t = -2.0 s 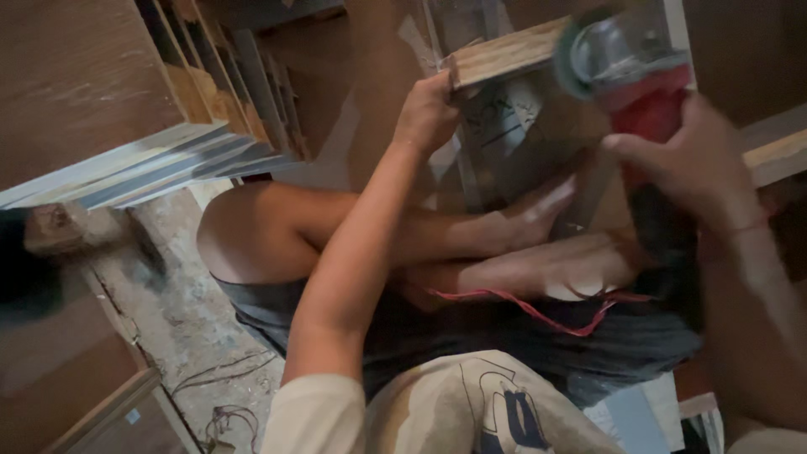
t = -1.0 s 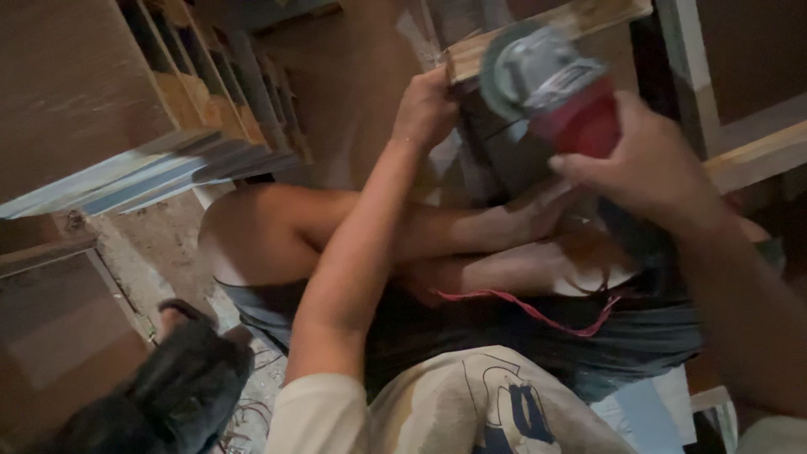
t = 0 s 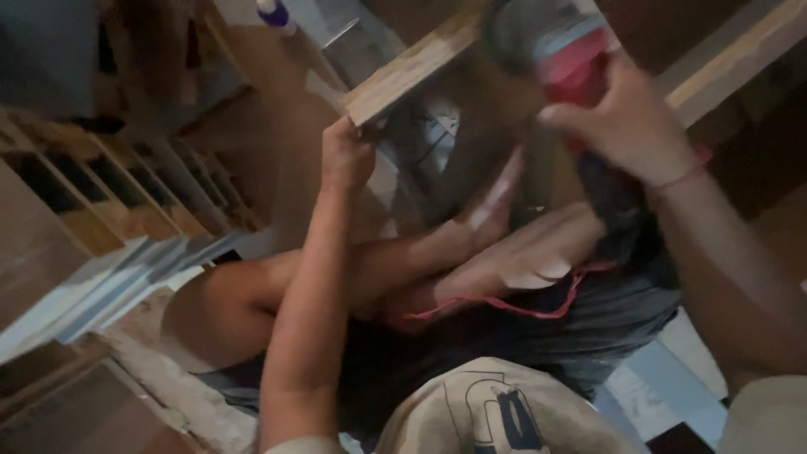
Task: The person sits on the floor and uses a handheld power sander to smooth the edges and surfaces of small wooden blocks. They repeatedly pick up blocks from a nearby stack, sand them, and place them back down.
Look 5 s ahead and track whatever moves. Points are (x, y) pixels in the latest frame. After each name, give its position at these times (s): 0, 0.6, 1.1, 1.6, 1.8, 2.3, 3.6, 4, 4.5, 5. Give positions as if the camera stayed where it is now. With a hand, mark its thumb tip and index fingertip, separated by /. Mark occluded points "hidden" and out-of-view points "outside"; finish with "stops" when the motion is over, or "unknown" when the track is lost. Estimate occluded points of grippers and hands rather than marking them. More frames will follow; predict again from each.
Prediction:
red angle grinder sander: (574, 69) (504, 123) (597, 70) (492, 127) (561, 84) (744, 83) (587, 119) (487, 159) (550, 101) (558, 115)
wooden panel block with gray face: (422, 76) (416, 65) (418, 73) (408, 62) (416, 63) (450, 73) (451, 86) (457, 57) (436, 79) (439, 83)
left hand: (374, 120)/(378, 102) (374, 126)/(371, 110) (375, 130)/(370, 115) (370, 132)/(366, 115) (371, 132)/(366, 117) (361, 127)/(303, 66) (412, 101)/(405, 63) (412, 99)/(411, 66) (409, 106)/(404, 78) (409, 109)/(403, 88)
right hand: (546, 122)/(581, 68) (497, 164)/(522, 112) (565, 109)/(592, 73) (482, 167)/(510, 122) (541, 126)/(585, 87) (740, 91)/(722, 71) (556, 166)/(582, 118) (469, 215)/(494, 139) (529, 162)/(582, 91) (529, 166)/(573, 112)

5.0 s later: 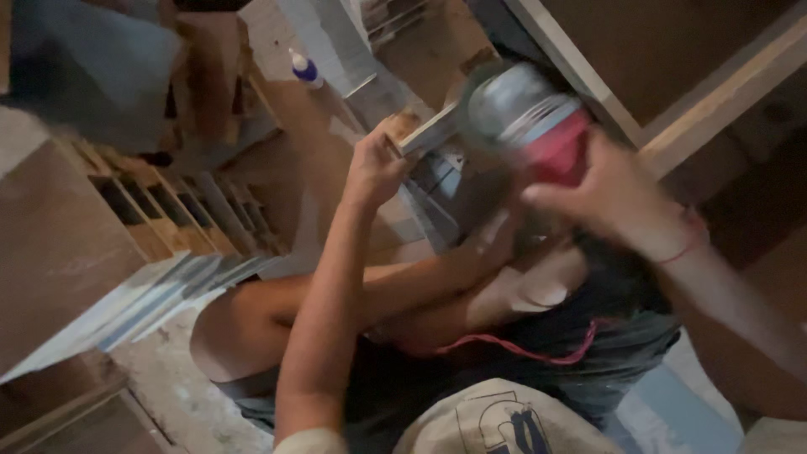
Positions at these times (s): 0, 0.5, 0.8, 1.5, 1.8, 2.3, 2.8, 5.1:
red angle grinder sander: (555, 151) (506, 180) (624, 104) (654, 107) (662, 100) (641, 115) (634, 114) hidden
wooden panel block with gray face: (448, 126) (451, 106) (457, 103) (416, 61) outside outside outside outside
left hand: (421, 149)/(416, 131) (420, 154)/(415, 116) (422, 151)/(425, 119) (403, 134)/(403, 115) outside outside outside outside
right hand: (530, 197)/(569, 148) (498, 220)/(523, 170) (600, 137)/(616, 109) (643, 98)/(641, 91) (648, 96)/(640, 96) (623, 118)/(616, 117) (618, 120)/(610, 118) unknown

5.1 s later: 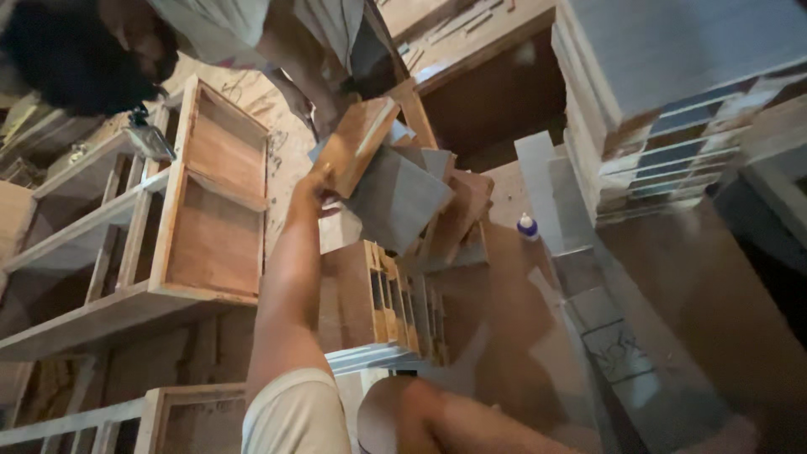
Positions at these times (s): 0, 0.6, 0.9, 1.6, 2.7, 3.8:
wooden panel block with brown face: (356, 145) (361, 123) (409, 172) (672, 334) (650, 356) (644, 373)
left hand: (332, 164)/(337, 176) (324, 128)/(320, 137) (330, 170)/(340, 157) (615, 341)/(608, 333) (574, 366)/(589, 349) (582, 376)/(594, 362)

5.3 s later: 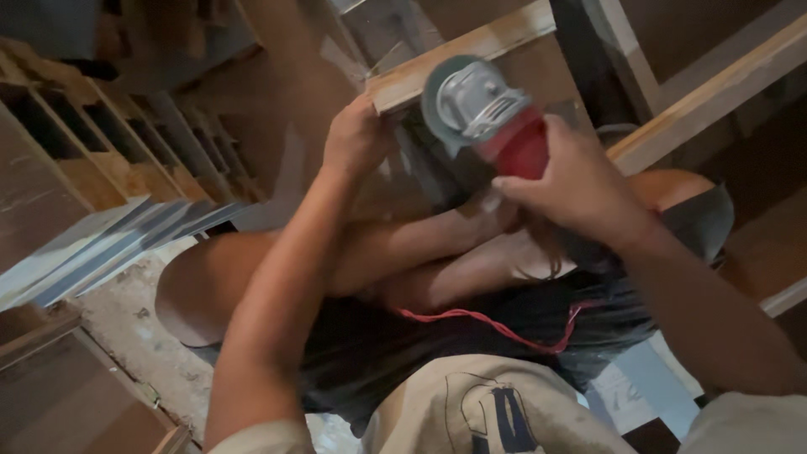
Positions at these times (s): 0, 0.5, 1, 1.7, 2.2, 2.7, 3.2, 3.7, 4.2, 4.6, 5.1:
red angle grinder sander: (517, 145) (611, 113) (592, 108) (492, 117) (590, 85) (792, 91) (772, 67) (733, 96) (558, 147) (489, 139) (599, 75)
wooden panel block with brown face: (464, 63) (459, 70) (450, 72) (464, 58) (464, 63) (469, 61) (478, 50) (451, 41) (467, 30) (467, 38) (448, 45)
left hand: (394, 113)/(404, 88) (403, 109)/(403, 87) (389, 110)/(392, 83) (390, 112)/(397, 86) (388, 106)/(392, 84) (350, 101)/(345, 53) (540, 42)/outside (420, 62)/(417, 31) (425, 82)/(420, 37) (417, 80)/(421, 43) (421, 86)/(418, 43)
right hand: (498, 185)/(528, 131) (579, 149)/(616, 96) (557, 147)/(589, 101) (479, 167)/(513, 105) (563, 127)/(599, 71) (789, 83)/(775, 69) (773, 64)/(745, 54) (715, 97)/(717, 70) (535, 196)/(565, 136) (477, 194)/(510, 128) (570, 135)/(610, 61)

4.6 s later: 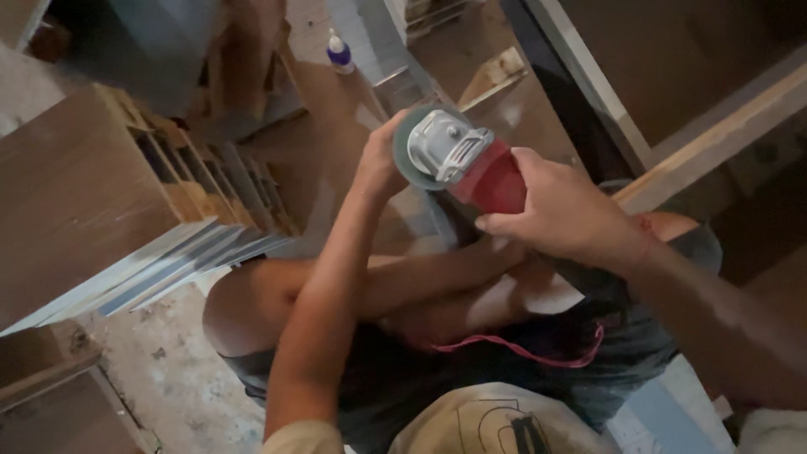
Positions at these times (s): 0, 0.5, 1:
red angle grinder sander: (492, 180) (579, 135) (678, 103)
wooden panel block with brown face: (473, 107) (457, 113) (464, 111)
right hand: (483, 223)/(509, 173) (559, 180)/(588, 125) (647, 130)/(658, 118)

